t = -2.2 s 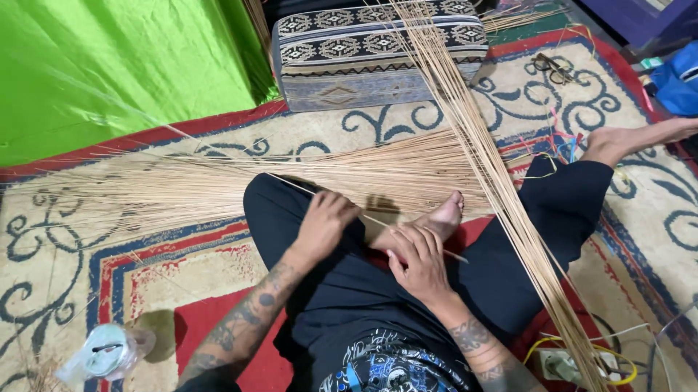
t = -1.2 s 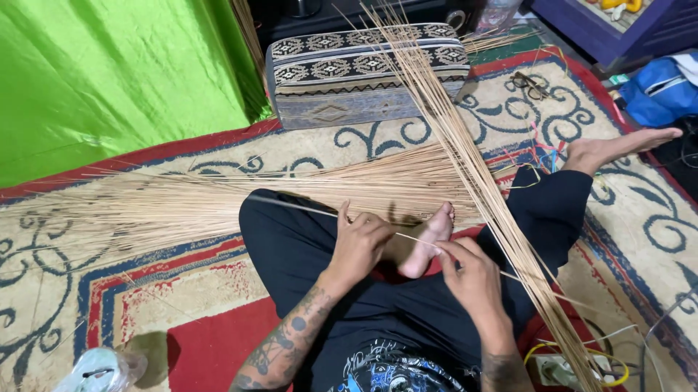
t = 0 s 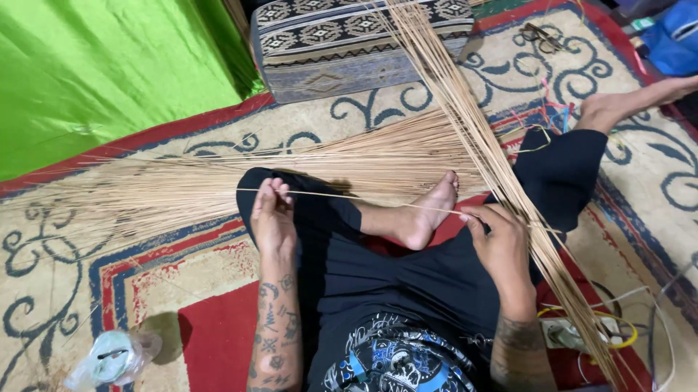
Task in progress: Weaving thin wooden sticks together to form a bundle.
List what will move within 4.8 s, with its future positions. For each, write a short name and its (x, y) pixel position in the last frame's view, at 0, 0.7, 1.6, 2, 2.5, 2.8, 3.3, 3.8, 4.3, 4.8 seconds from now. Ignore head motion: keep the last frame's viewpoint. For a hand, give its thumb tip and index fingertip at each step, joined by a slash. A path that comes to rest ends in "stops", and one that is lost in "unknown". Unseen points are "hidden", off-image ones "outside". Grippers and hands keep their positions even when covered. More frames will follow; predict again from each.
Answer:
single thin wooden stick: (316, 194) (544, 236) (486, 228) (482, 239) (439, 234) (439, 230) (442, 225) (438, 218) (443, 219) (438, 228)
left hand: (268, 189)/(269, 180) (359, 207)/(380, 201) (329, 204)/(332, 201) (350, 209)/(344, 189) (359, 214)/(362, 207) (314, 202)/(319, 203) (326, 203)/(331, 196) (309, 203)/(314, 193) (318, 204)/(321, 195) (352, 212)/(352, 197)
right hand: (464, 216)/(460, 210) (435, 216)/(444, 218) (438, 219)/(428, 213) (422, 226)/(413, 219) (413, 229)/(401, 221) (418, 224)/(407, 216) (424, 220)/(414, 213) (438, 217)/(429, 208) (434, 216)/(423, 210) (416, 223)/(407, 216)

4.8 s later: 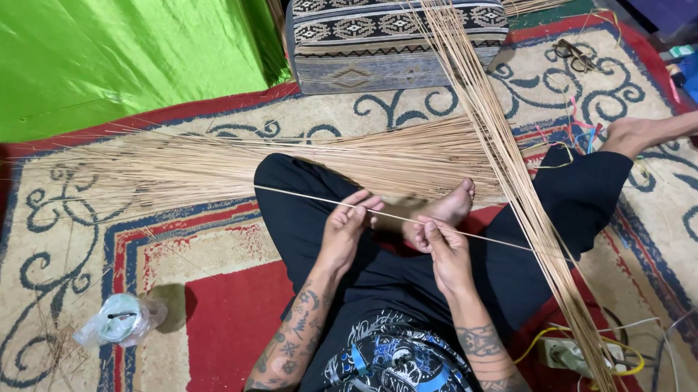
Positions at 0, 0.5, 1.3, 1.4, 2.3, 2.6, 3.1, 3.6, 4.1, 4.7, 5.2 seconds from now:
single thin wooden stick: (449, 231) (426, 232) (257, 185) (268, 156) (578, 177) (570, 195) (529, 231) (454, 245) (442, 246) (442, 246) (428, 228)
left hand: (365, 206)/(367, 191) (367, 205)/(375, 197) (364, 211)/(361, 204) (374, 212)/(370, 205) (408, 242)/(422, 240) (394, 243)/(396, 242) (326, 201)/(302, 180) (351, 210)/(361, 193) (328, 195)/(340, 179) (351, 201)/(360, 194) (365, 205)/(374, 201)
right hand: (427, 224)/(419, 216) (421, 227)/(410, 219) (401, 237)/(412, 205) (396, 242)/(392, 232) (459, 220)/(462, 213) (474, 223)/(470, 217) (507, 219)/(496, 212) (428, 233)/(416, 227) (423, 240)/(412, 230) (418, 235)/(407, 224) (414, 233)/(401, 224)

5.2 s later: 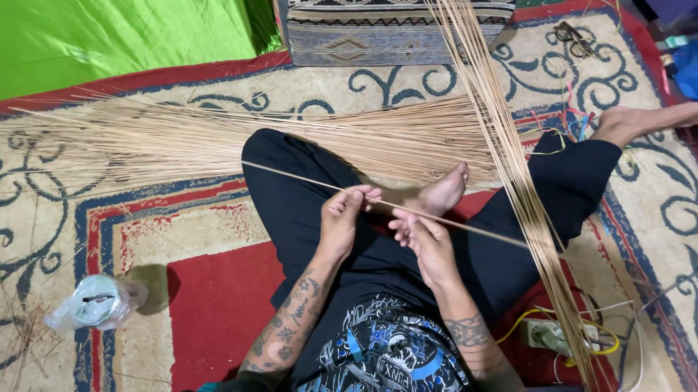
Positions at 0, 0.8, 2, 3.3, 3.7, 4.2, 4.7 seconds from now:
single thin wooden stick: (425, 216) (577, 105) hidden hidden hidden hidden hidden
single thin wooden stick: hidden hidden hidden (504, 228) (529, 285) (460, 277) (433, 265)
left hand: (361, 190)/(370, 186) (348, 153)/(350, 147) (348, 147)/(351, 146) (360, 189)/(372, 173) (416, 220)/(426, 211) (335, 166)/(346, 159) (326, 162)/(329, 161)
right hand: (410, 221)/(397, 211) (593, 219)/(593, 206) (482, 204)/(488, 192) (659, 289)/(610, 278) (435, 222)/(416, 218) (410, 229)/(395, 218) (396, 241)/(386, 233)

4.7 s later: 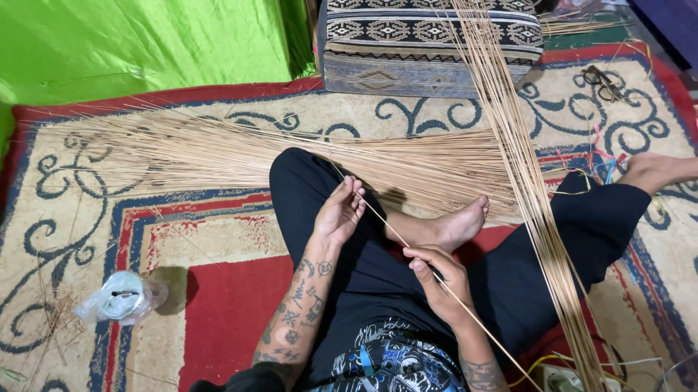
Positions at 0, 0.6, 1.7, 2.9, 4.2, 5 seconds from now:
single thin wooden stick: (449, 291) (455, 290) (443, 222) (452, 235) hidden hidden
left hand: (351, 179)/(353, 179) (366, 188)/(369, 189) (320, 183)/(321, 175) (379, 204)/(383, 196) (403, 211)/(409, 202) (399, 211)/(400, 208)
right hand: (415, 262)/(405, 253) (416, 261)/(406, 251) (450, 223)/(441, 219) (448, 225)/(433, 223) (515, 233)/(511, 232) (554, 232)/(553, 228)

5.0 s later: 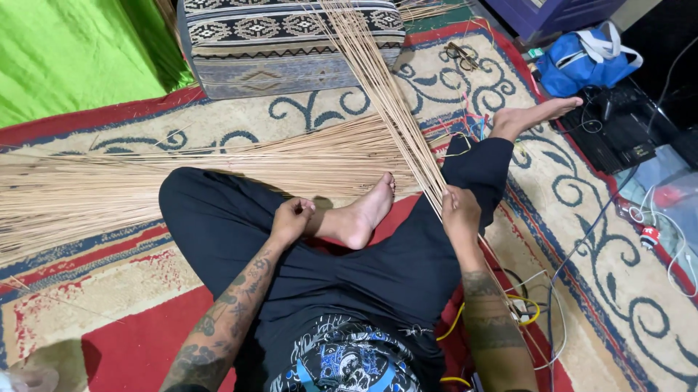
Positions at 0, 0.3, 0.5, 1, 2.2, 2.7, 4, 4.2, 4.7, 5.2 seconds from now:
bundle of thin wooden sticks: (421, 158) (417, 154) (417, 153) (415, 150) (435, 78) (401, 94) (366, 68) (346, 63) (357, 75) (365, 82)
left hand: (313, 207)/(313, 204) (318, 203)/(318, 198) (318, 196)/(318, 182) (317, 192)/(314, 181) (415, 257)/(417, 234) (376, 219)/(370, 220) (273, 192)/(289, 173) (279, 181)/(302, 191) (295, 188)/(311, 198) (309, 190)/(319, 200)
right hand: (447, 192)/(446, 189) (432, 178)/(433, 172) (436, 183)/(437, 176) (429, 192)/(439, 183) (427, 61)/(420, 75) (385, 107)/(381, 109) (316, 127)/(320, 121) (300, 128)/(302, 121) (317, 122)/(316, 116) (320, 134)/(323, 120)

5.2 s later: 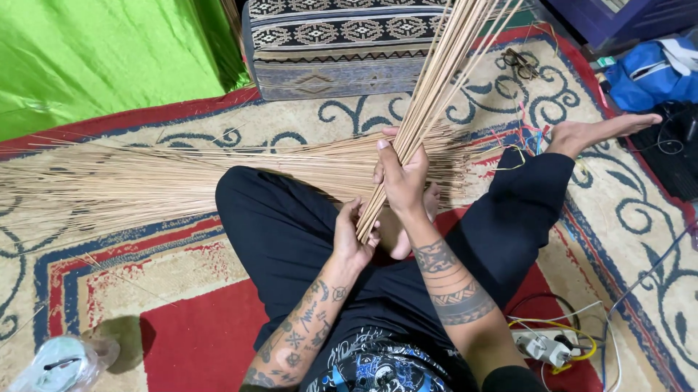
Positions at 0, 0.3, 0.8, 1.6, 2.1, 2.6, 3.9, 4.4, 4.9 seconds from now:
bundle of thin wooden sticks: (430, 93) (430, 91) (434, 94) (438, 95) (433, 112) (466, 119) (468, 129) (474, 135) (474, 135)
left hand: (360, 196)/(369, 207) (359, 201)/(363, 215) (364, 206)/(376, 220) (399, 224)/(394, 244) (407, 250)/(405, 250) (403, 248)/(402, 247) (342, 194)/(347, 181) (337, 186)/(337, 181) (323, 176)/(326, 174)
right hand: (381, 144)/(385, 130) (380, 144)/(380, 134) (400, 140)/(393, 132) (408, 149)/(403, 155) (446, 178)/(453, 178) (505, 192)/(511, 193) (461, 192)/(494, 160) (382, 233)/(388, 216) (367, 235)/(379, 210)

